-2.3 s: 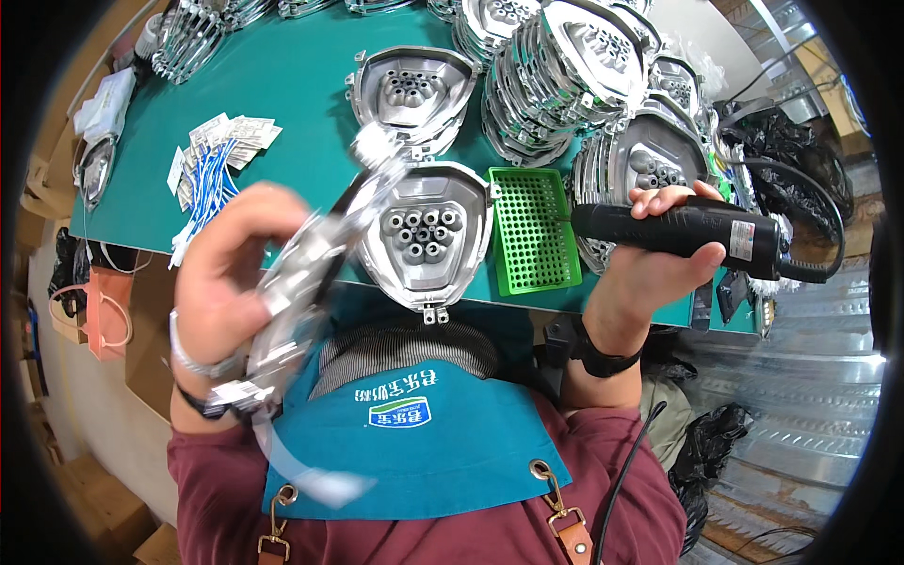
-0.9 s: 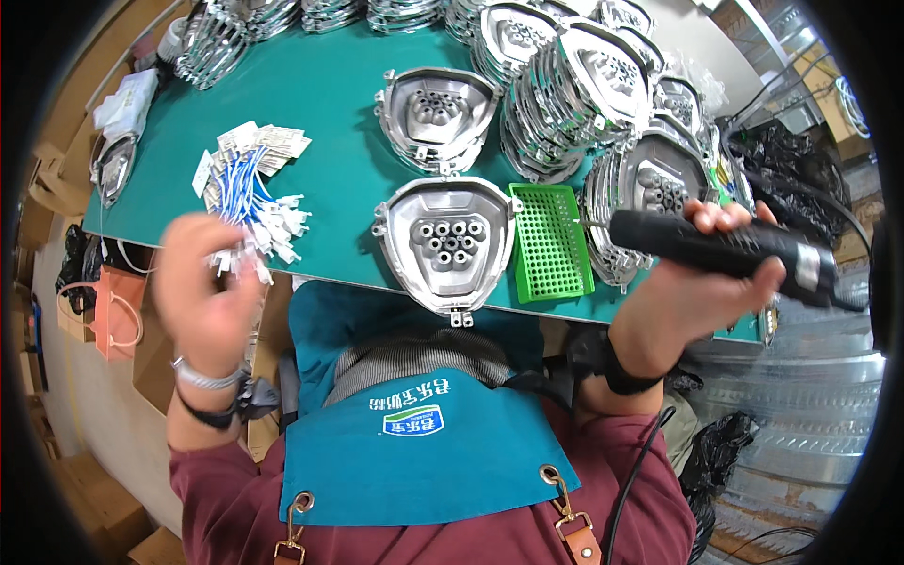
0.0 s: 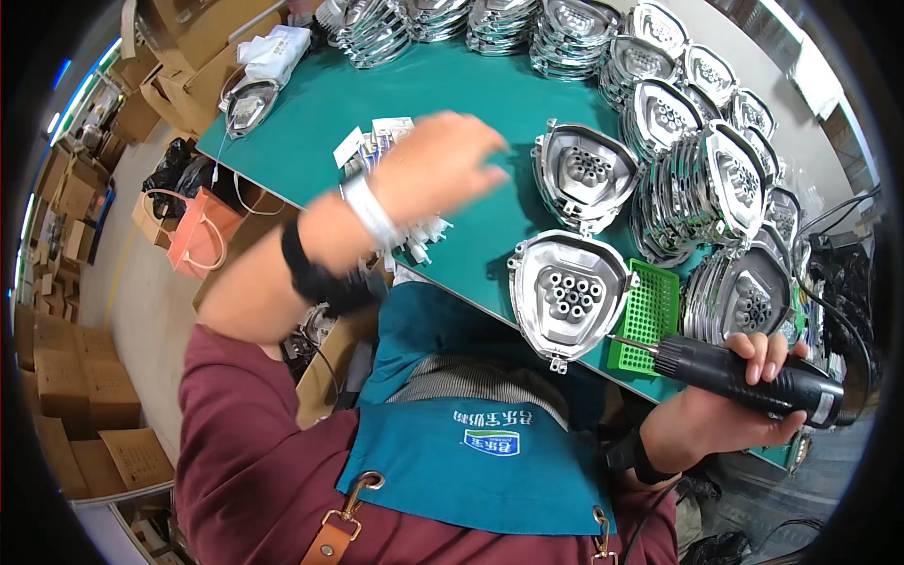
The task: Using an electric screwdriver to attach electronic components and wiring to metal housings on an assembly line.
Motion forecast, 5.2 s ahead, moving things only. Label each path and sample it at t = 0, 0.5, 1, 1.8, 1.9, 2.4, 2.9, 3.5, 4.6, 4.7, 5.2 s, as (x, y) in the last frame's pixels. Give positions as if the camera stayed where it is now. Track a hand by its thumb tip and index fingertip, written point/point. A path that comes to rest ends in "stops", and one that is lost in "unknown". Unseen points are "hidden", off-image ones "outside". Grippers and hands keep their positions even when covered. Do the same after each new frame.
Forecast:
black electric screwdriver: (746, 379) (743, 371) (753, 383) (713, 322) (707, 317) (703, 313) (706, 307) (685, 300) (762, 353) (768, 339) (751, 325)
white LED board with blue wire: hidden (427, 141) (317, 55) (573, 302) stops
left hand: (495, 177)/(498, 151) (418, 144)/(429, 121) (352, 42)/(336, 19) (557, 319)/(571, 283) (555, 319)/(569, 283) (557, 316)/(572, 280) (557, 315)/(572, 281) (559, 316)/(575, 282) (567, 320)/(575, 287) (561, 320)/(567, 284) (558, 319)/(566, 285)
right hand: (799, 419)/(803, 340) (795, 414)/(797, 332) (796, 453)/(814, 353) (765, 414)/(758, 244) (757, 408)/(746, 239) (760, 394)/(744, 236) (769, 380)/(746, 236) (728, 378)/(718, 221) (820, 432)/(819, 310) (814, 376)/(812, 301) (787, 333)/(781, 292)

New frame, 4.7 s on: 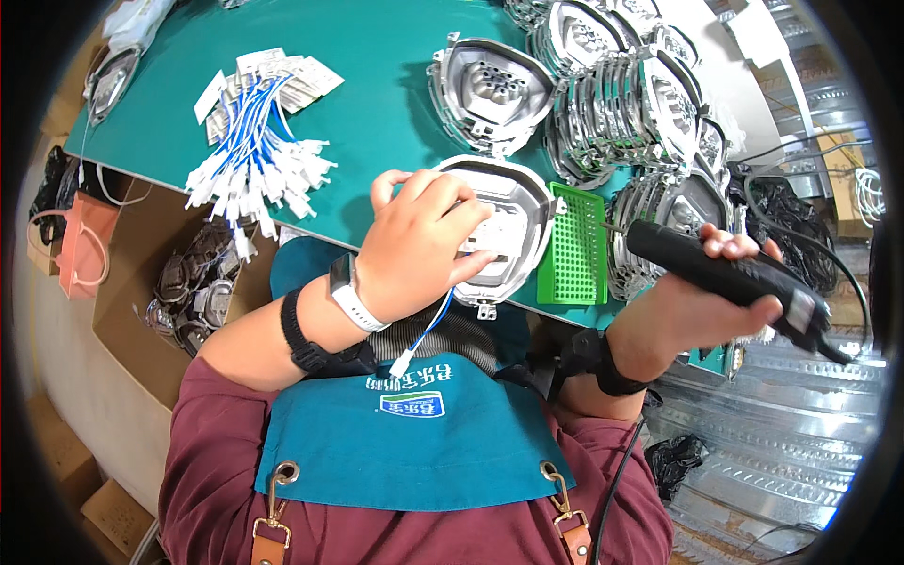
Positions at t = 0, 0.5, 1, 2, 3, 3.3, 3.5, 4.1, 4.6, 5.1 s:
black electric screwdriver: (726, 274) (697, 255) (723, 276) (685, 303) (634, 157) (743, 327) (730, 307) (704, 266) (700, 216) (735, 279)
chrome reflector housing: (490, 227) (490, 227) (490, 227) (490, 227) (490, 227) (490, 227) (494, 231) (412, 323) (184, 300) hidden
white LED board with blue wire: (490, 232) (494, 233) (491, 231) (497, 230) (486, 233) (492, 236) (494, 235) (417, 311) hidden hidden
left hand: (481, 258)/(486, 217) (479, 257)/(485, 218) (490, 263)/(489, 195) (486, 291)/(499, 251) (475, 252)/(478, 215) (476, 254)/(454, 152) (484, 257)/(485, 186) (373, 343)/(408, 266) (174, 286)/(175, 291) (196, 92)/(202, 70)
right hand: (783, 318)/(769, 240) (742, 268)/(726, 223) (770, 327)/(760, 244) (777, 385)/(767, 243) (660, 221)/(568, 96) (797, 432)/(827, 314) (768, 356)/(770, 279) (737, 287)/(724, 225) (705, 200)/(714, 194) (767, 280)/(770, 257)

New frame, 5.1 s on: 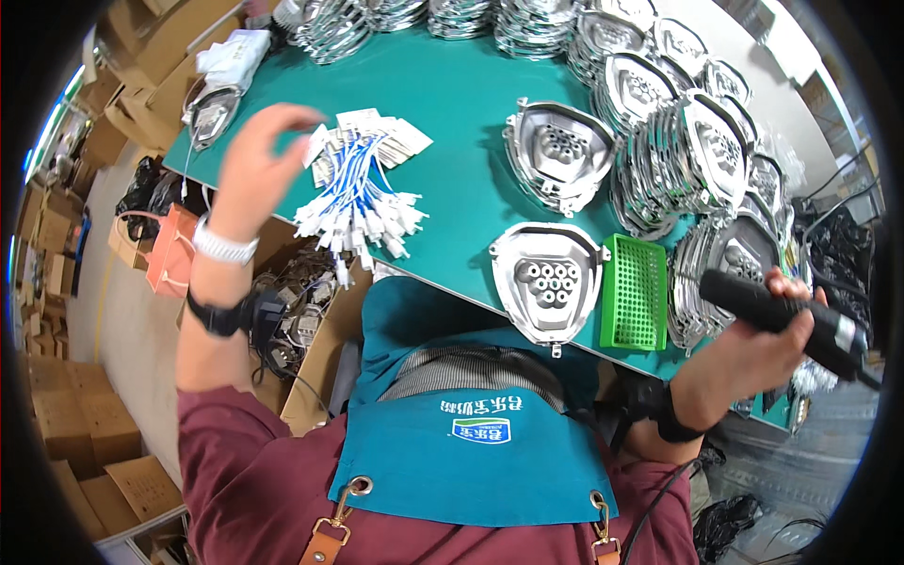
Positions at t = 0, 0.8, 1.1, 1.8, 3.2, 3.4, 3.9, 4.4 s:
black electric screwdriver: (780, 315) (781, 382) (764, 294) (744, 280) (748, 335) (726, 315) (700, 292) (678, 208)
white LED board with blue wire: hidden (413, 94) (351, 13) (454, 249) (559, 287) (553, 283) (555, 284) (536, 286)
left hand: (304, 139)/(308, 121) (403, 105)/(411, 76) (360, 27)/outside (465, 291)/(439, 173) (544, 305)/(564, 262) (543, 301)/(555, 263) (544, 305)/(554, 268) (532, 297)/(554, 265)
right hand: (808, 311)/(814, 288) (812, 434)/(834, 359) (768, 279)/(791, 260) (739, 262)/(765, 242) (802, 396)/(812, 289) (775, 356)/(773, 248) (720, 306)/(729, 221) (616, 243)/(639, 180)

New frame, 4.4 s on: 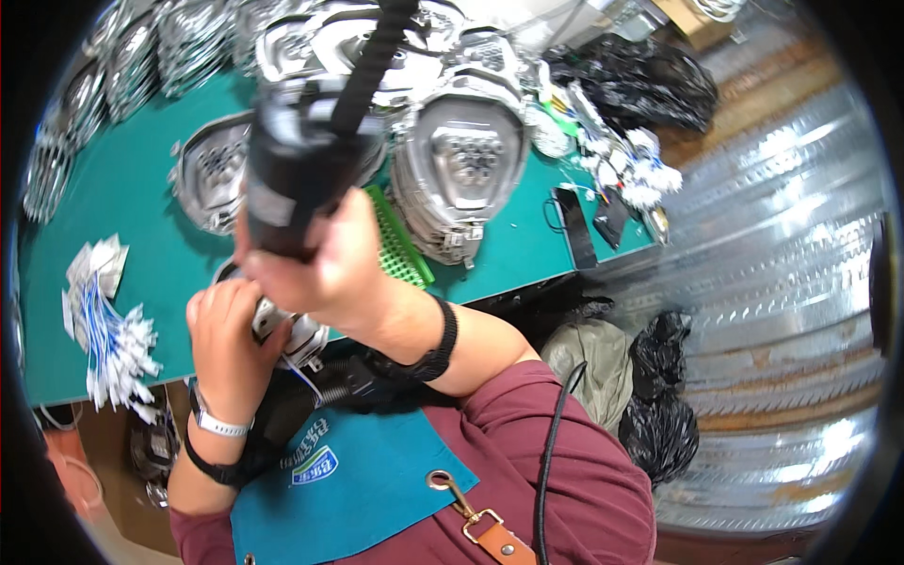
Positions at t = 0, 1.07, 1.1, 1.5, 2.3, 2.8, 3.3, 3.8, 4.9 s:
black electric screwdriver: (304, 162) (467, 172) (465, 170) (460, 160) (465, 149) (530, 228) (361, 251) (270, 255) (560, 293)
white LED board with blue wire: (268, 316) (294, 309) (293, 308) (292, 305) (292, 302) (293, 299) (288, 304) (290, 301) (283, 316)
left hand: (277, 326)/(266, 289) (297, 333)/(277, 298) (298, 332)/(278, 298) (298, 328)/(277, 295) (299, 323)/(278, 288) (297, 326)/(275, 289) (299, 327)/(274, 291) (295, 328)/(274, 291) (278, 328)/(257, 286)
right hand: (242, 262)/(250, 168) (447, 154)/(477, 113) (443, 152)/(473, 112) (443, 139)/(464, 105) (450, 124)/(478, 111) (653, 243)/(600, 138) (426, 263)/(377, 132) (265, 289)/(261, 152) (619, 301)/(589, 264)

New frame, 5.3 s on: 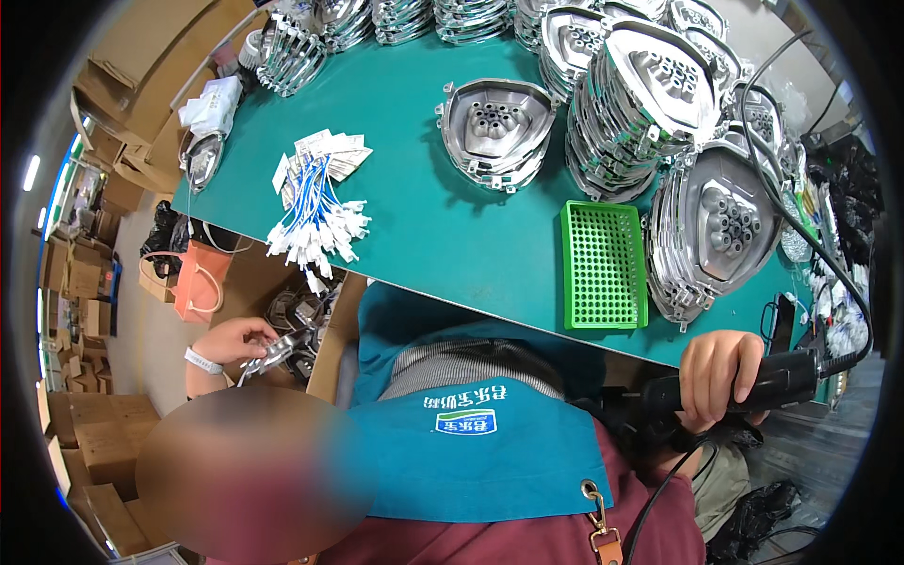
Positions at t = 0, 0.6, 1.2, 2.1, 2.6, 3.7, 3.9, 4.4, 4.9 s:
black electric screwdriver: (732, 387) (750, 393) (751, 391) (744, 378) (744, 381) (743, 385) stops
short stack of chrome housings: (496, 130) (496, 130) (488, 130) (473, 131) (477, 95) (478, 120) (478, 125) (491, 121) (435, 191)
left hand: (268, 355)/(275, 342) (360, 260)/(368, 246) (486, 91)/(492, 73) (453, 98)/(450, 99) (460, 63)/(464, 65) (458, 73)/(472, 66) (463, 84)/(475, 72) (502, 196)/(508, 160) (407, 266)/(398, 230)
right hand: (758, 422)/(744, 397) (773, 424)/(764, 405) (767, 417)/(758, 397) (758, 415)/(748, 385) (757, 418)/(748, 387) (748, 426)/(741, 391) (746, 423)/(739, 389) (743, 427)/(736, 388) (741, 432)/(735, 390)

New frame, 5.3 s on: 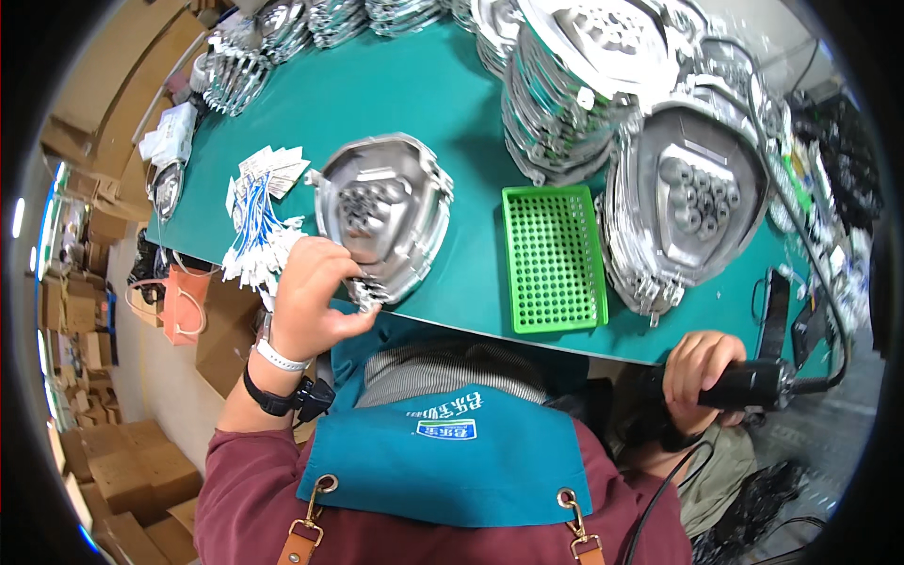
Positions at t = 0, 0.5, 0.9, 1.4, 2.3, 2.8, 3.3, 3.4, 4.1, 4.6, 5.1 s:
black electric screwdriver: (727, 384) (722, 394) (733, 446) (701, 427) (688, 213) (663, 201) (660, 254) (639, 271) (611, 307) (666, 241) (671, 189)
short stack of chrome housings: (381, 215) (402, 215) (427, 208) (428, 205) (429, 212) (428, 210) (413, 196) (413, 196) (413, 196) (419, 212) (424, 221)
left hand: (367, 300)/(353, 271) (421, 318)/(423, 251) (463, 304)/(469, 249) (457, 299)/(465, 242) (449, 311)/(467, 248) (446, 313)/(464, 250) (494, 289)/(518, 245) (523, 271)/(542, 236) (541, 267)/(538, 255) (470, 320)/(489, 281) (436, 321)/(445, 311)
right hand: (729, 432)/(709, 387) (746, 433)/(735, 394) (765, 501)/(775, 443) (742, 509)/(778, 380) (684, 182)/(722, 142) (648, 170)/(691, 122) (626, 268)/(692, 177) (610, 314)/(684, 201) (562, 390)/(626, 265) (681, 274)/(720, 167) (660, 153)/(706, 125)

